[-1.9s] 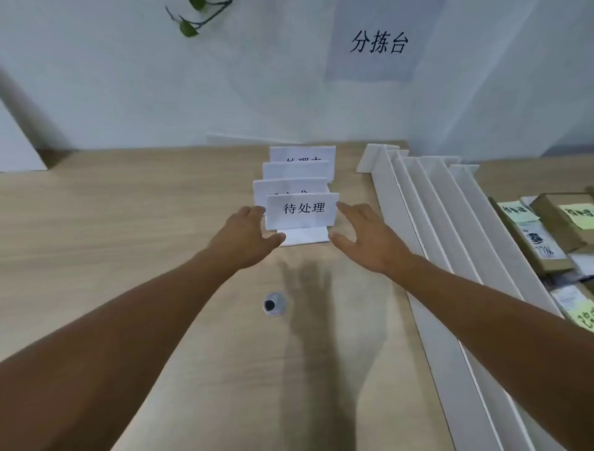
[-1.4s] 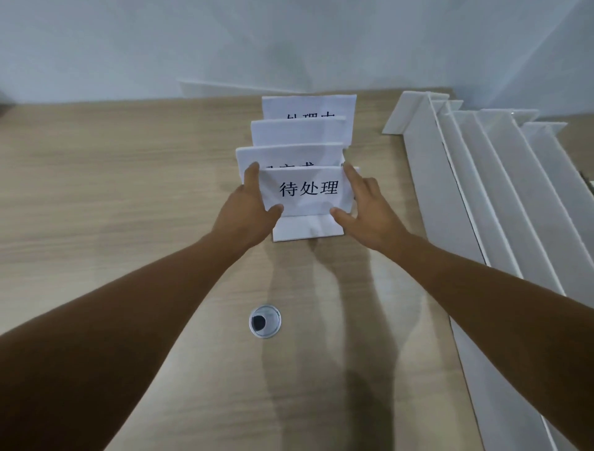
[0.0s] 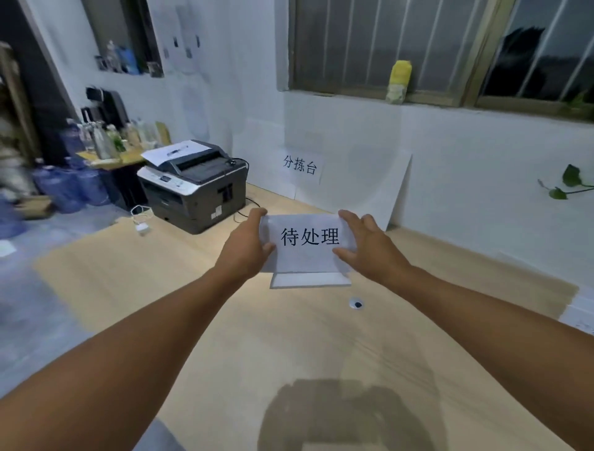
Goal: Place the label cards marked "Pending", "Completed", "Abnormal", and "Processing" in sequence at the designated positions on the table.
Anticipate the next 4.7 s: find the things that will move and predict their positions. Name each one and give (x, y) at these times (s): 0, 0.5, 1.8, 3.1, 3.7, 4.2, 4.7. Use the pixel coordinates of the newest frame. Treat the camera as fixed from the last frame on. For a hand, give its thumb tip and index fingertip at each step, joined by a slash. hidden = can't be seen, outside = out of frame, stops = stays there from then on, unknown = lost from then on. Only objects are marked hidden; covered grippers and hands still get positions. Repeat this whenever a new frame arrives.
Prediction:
white Pending (待处理) label card: (307, 243) (266, 226) (275, 224) hidden hidden hidden hidden
white Completed (已完成) label card: (577, 322) (577, 322) (577, 322) (577, 322) (577, 322) (577, 322) (592, 338)
left hand: (272, 243)/(264, 212) (243, 224)/(242, 203) (263, 220)/(268, 208) (545, 343)/(547, 302) outside outside (593, 337)/(574, 306)
right hand: (334, 247)/(341, 210) (283, 231)/(293, 208) (285, 231)/(293, 221) outside outside outside outside

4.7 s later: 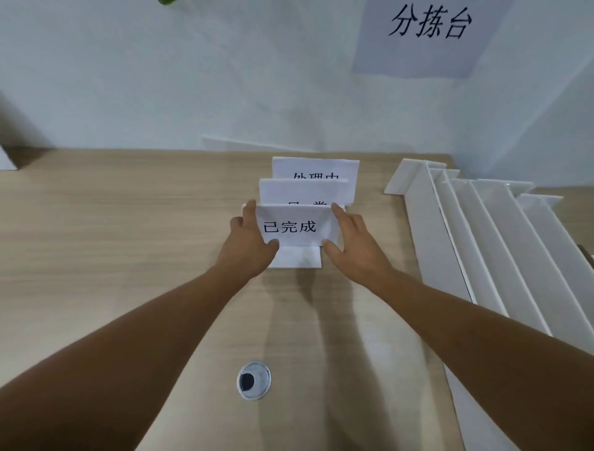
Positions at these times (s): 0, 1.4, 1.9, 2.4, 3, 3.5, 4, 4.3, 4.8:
white Completed (已完成) label card: (294, 227) hidden hidden outside outside outside stops

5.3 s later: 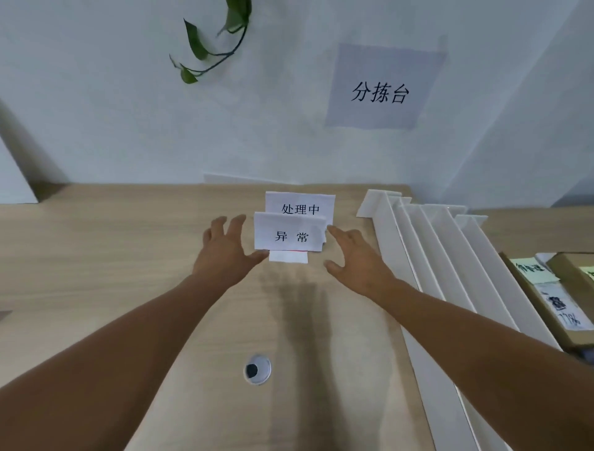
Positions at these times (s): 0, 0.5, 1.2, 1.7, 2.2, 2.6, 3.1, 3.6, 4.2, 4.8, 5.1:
white Abnormal (异常) label card: (291, 233) (294, 235) (128, 299) (146, 307) (152, 300) (152, 300) (152, 300) (152, 300) (152, 300) (150, 309) (152, 305)
white Processing (处理中) label card: (300, 207) (300, 207) (300, 207) (300, 207) (300, 207) (300, 207) (311, 229) (328, 282) (327, 293) stops
left hand: (265, 253)/(240, 216) (276, 239)/(266, 210) (76, 314)/(60, 269) (113, 318)/(99, 282) (183, 258)/(168, 231) (284, 221)/(268, 192) (293, 234)/(281, 207) (308, 290)/(295, 256) (224, 309)/(202, 268) (117, 332)/(80, 298) (118, 321)/(87, 283)
right hand: (326, 262)/(330, 226) (312, 248)/(323, 217) (176, 302)/(170, 257) (188, 311)/(182, 275) (243, 280)/(243, 245) (333, 221)/(338, 194) (331, 234)/(338, 206) (353, 291)/(362, 255) (313, 283)/(318, 245) (178, 315)/(176, 274) (174, 320)/(181, 275)

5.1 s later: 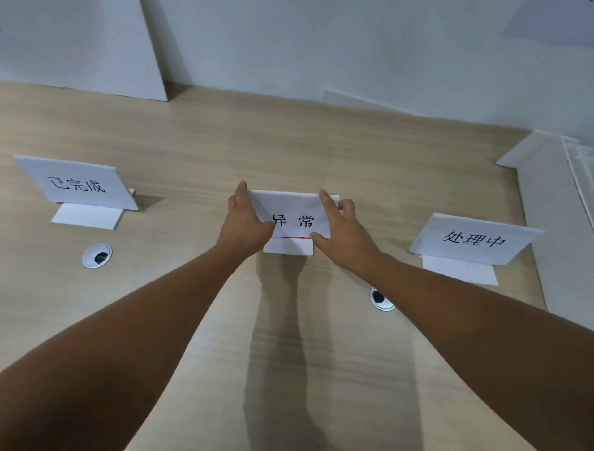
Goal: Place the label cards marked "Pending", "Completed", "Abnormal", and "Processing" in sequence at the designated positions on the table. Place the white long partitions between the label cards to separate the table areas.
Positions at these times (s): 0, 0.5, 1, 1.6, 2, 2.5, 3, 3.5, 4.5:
long white partition: (562, 242) (562, 242) (562, 242) (562, 242) outside (495, 321) (386, 355) (371, 343) (375, 316)
long white partition: outside outside outside outside outside outside outside (574, 375) outside
left hand: (266, 223)/(239, 181) (248, 227)/(234, 172) outside/(590, 272) outside outside outside outside outside outside
right hand: (314, 233)/(324, 190) (339, 227)/(352, 182) outside outside outside outside outside outside outside

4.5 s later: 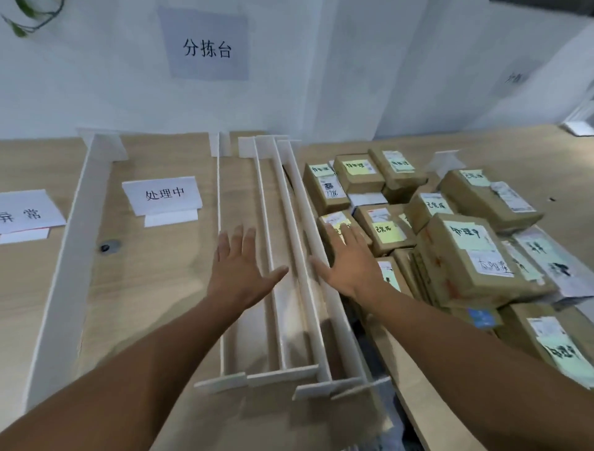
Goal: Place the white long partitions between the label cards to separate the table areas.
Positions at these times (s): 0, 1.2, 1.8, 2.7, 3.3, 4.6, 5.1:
long white partition: (270, 246) (203, 191) outside outside outside hidden hidden
long white partition: (298, 251) (266, 189) outside outside outside hidden hidden
left hand: (284, 266)/(247, 224) (189, 251)/(187, 242) outside outside outside outside (255, 271)/(225, 237)
right hand: (312, 255)/(331, 223) (273, 225)/(279, 212) outside outside outside outside/(205, 420) (331, 306)/(371, 271)

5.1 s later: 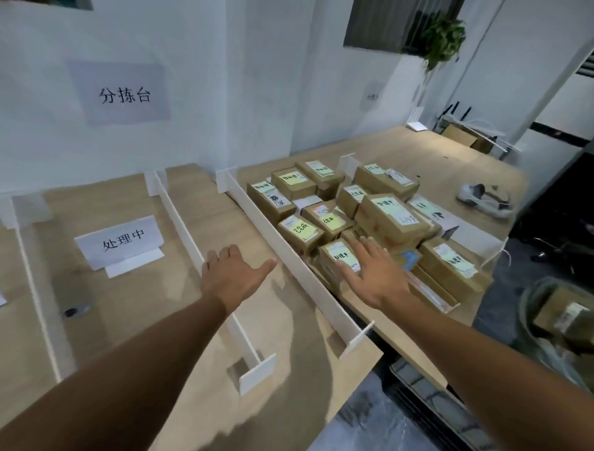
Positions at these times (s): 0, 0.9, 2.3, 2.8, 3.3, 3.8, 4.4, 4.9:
left hand: (276, 258)/(232, 247) (318, 252)/(292, 265) unknown
right hand: (341, 258)/(350, 235) (338, 217)/(332, 205) outside unknown

